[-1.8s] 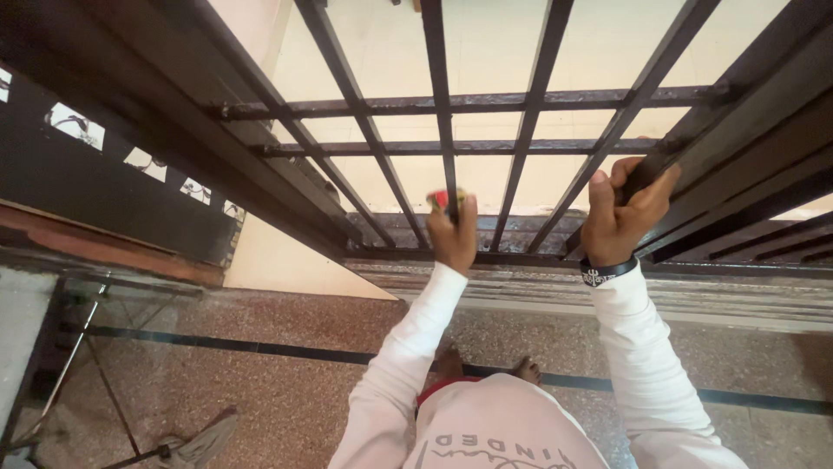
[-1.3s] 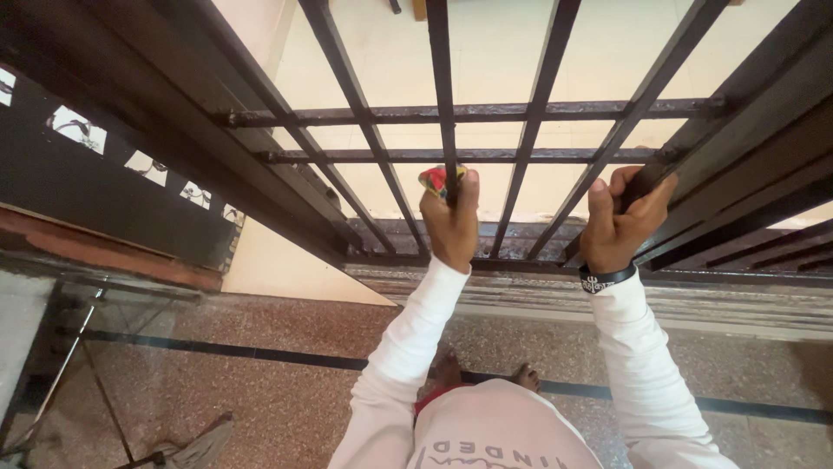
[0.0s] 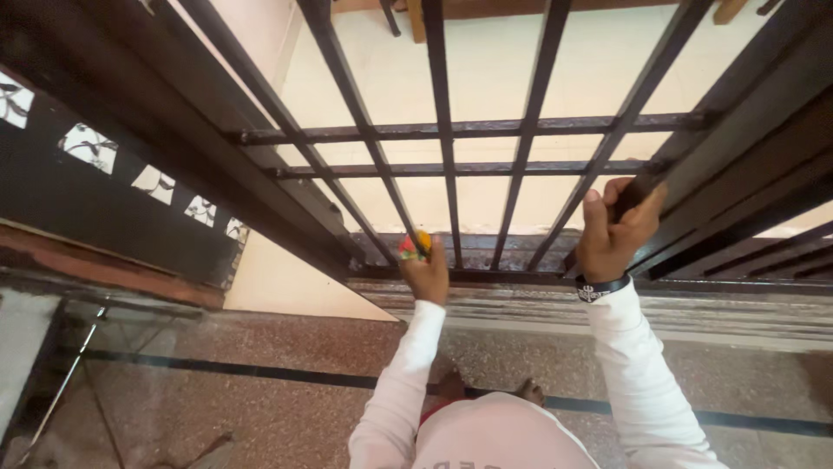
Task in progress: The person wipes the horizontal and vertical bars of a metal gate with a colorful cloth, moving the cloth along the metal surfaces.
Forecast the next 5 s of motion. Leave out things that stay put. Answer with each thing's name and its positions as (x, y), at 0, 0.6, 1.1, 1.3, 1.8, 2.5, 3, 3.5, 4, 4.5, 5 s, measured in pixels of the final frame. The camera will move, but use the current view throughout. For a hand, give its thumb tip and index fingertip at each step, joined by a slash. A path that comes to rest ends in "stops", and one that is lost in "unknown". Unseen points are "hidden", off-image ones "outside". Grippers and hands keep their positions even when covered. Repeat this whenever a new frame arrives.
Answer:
colorful yellow and red cloth: (415, 245) (409, 237) (392, 205) (409, 245) (382, 195) (388, 203) (401, 230) (350, 211) (372, 241) (336, 218) (353, 234)
left hand: (435, 236)/(430, 238) (433, 219)/(414, 226) (409, 197)/(408, 201) (430, 227)/(428, 239) (416, 183)/(409, 196) (420, 197)/(405, 196) (426, 220)/(419, 224) (369, 204)/(338, 193) (394, 231)/(377, 223) (346, 230)/(342, 205) (379, 210)/(371, 221)
right hand: (594, 189)/(619, 187) (589, 192)/(626, 167) (590, 188)/(623, 165) (590, 187)/(625, 162) (592, 187)/(626, 164) (590, 185)/(624, 161) (588, 188)/(625, 163) (591, 190)/(626, 167) (596, 193)/(612, 192) (607, 196)/(626, 178) (599, 186)/(616, 192)

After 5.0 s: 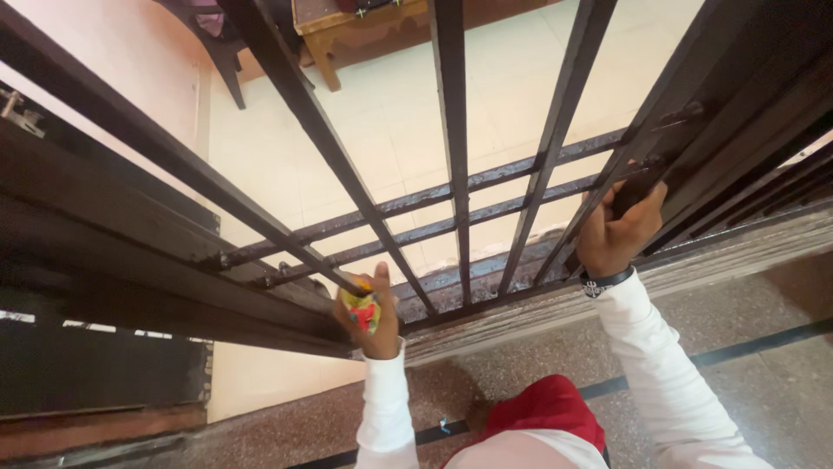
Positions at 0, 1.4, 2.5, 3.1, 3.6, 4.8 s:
colorful yellow and red cloth: (362, 306) (344, 299) (305, 316) (339, 321) (343, 312) (340, 329)
left hand: (382, 272)/(377, 286) (366, 268)/(359, 279) (313, 279)/(292, 285) (368, 311)/(282, 297) (352, 304)/(321, 298) (345, 308)/(320, 300)
right hand: (599, 189)/(618, 190) (609, 203)/(638, 177) (609, 203)/(669, 176) (612, 190)/(629, 186) (616, 194)/(651, 175) (614, 205)/(673, 174)

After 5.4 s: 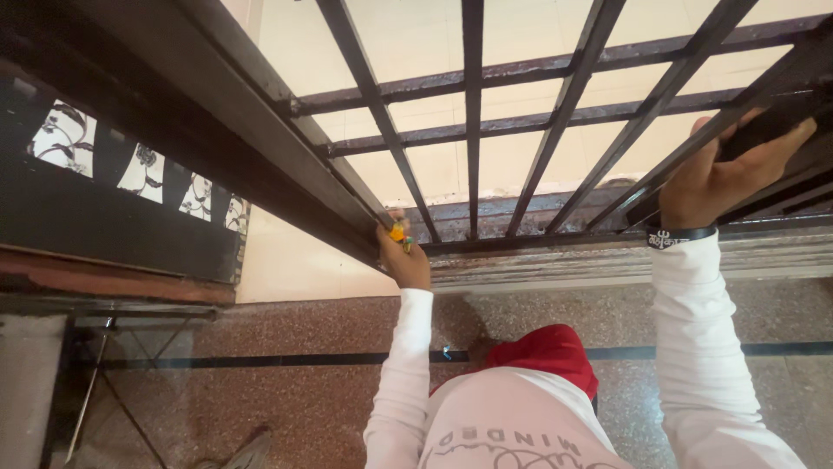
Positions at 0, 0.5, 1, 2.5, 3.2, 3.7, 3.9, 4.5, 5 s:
colorful yellow and red cloth: (400, 234) (413, 214) (405, 182) (405, 177) (418, 197) (436, 232) (430, 264) (480, 166) (475, 208)
left hand: (406, 237)/(388, 217) (428, 191)/(368, 178) (423, 157)/(405, 149) (441, 154)/(424, 176) (444, 176)/(431, 202) (451, 210)/(437, 229) (453, 233)/(426, 232) (518, 138)/(483, 123) (504, 186)/(477, 201)
right hand: (713, 129)/(805, 114) (705, 121)/(790, 108) (699, 127)/(808, 124) (711, 121)/(776, 104) (719, 125)/(806, 108) (716, 129)/(799, 107) (714, 133)/(778, 92) (721, 138)/(797, 113) (702, 126)/(736, 113)

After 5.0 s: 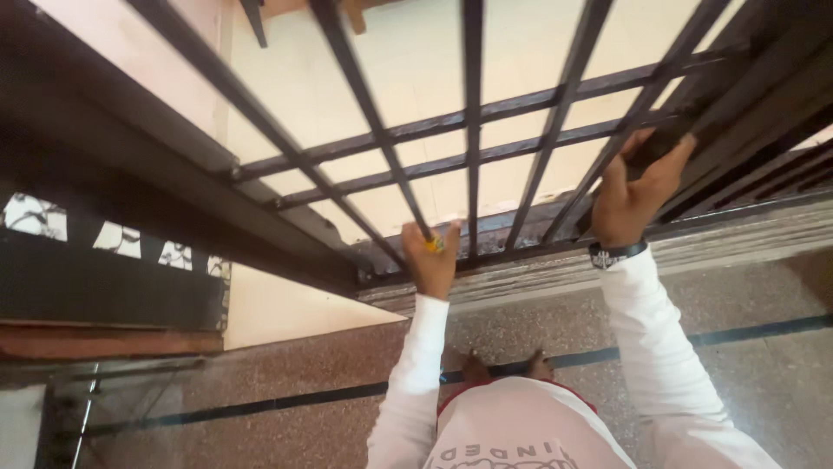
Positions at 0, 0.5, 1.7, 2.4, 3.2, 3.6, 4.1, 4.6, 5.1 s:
colorful yellow and red cloth: (433, 244) (417, 216) (445, 192) (448, 184) (554, 248) (570, 178) (543, 195) (567, 161) (529, 211)
left hand: (457, 219)/(434, 237) (432, 182)/(412, 200) (489, 170)/(452, 166) (491, 166)/(474, 169) (573, 242)/(542, 202) (488, 204)/(441, 183) (461, 186)/(450, 206) (466, 181)/(452, 199) (462, 170)/(450, 187)
right hand: (618, 149)/(643, 135) (602, 151)/(628, 137) (592, 153)/(620, 145) (590, 154)/(620, 140) (547, 264)/(544, 234) (544, 201)/(589, 152) (515, 196)/(534, 182) (524, 163)/(546, 167) (502, 208)/(516, 219)

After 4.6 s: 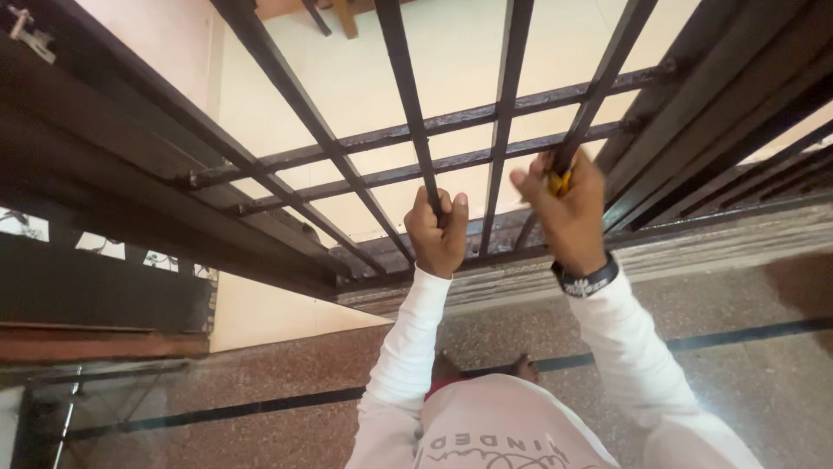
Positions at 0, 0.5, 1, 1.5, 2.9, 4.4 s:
colorful yellow and red cloth: (560, 179) (522, 223) (532, 201) (567, 218) (622, 117) (610, 149)
right hand: (518, 179)/(539, 184) (496, 219)/(509, 231) (503, 190)/(517, 209) (587, 230)/(586, 214) (620, 138)/(631, 115) (624, 159)/(643, 125)

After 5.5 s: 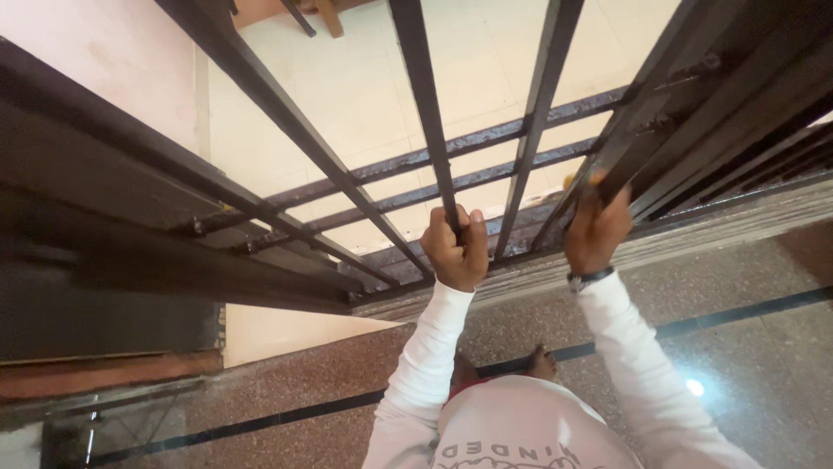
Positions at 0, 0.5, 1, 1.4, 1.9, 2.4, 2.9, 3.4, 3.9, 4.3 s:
colorful yellow and red cloth: (583, 184) (626, 124) (578, 220) (659, 123) (605, 189) (583, 212) (625, 161) (625, 159) (590, 211) (615, 195)
right hand: (591, 185)/(589, 174) (627, 138)/(632, 121) (580, 225)/(583, 208) (668, 131)/(672, 92) (603, 197)/(606, 182) (585, 220)/(588, 208) (620, 169)/(637, 150) (618, 173)/(629, 150) (573, 207)/(614, 178) (604, 193)/(617, 162)

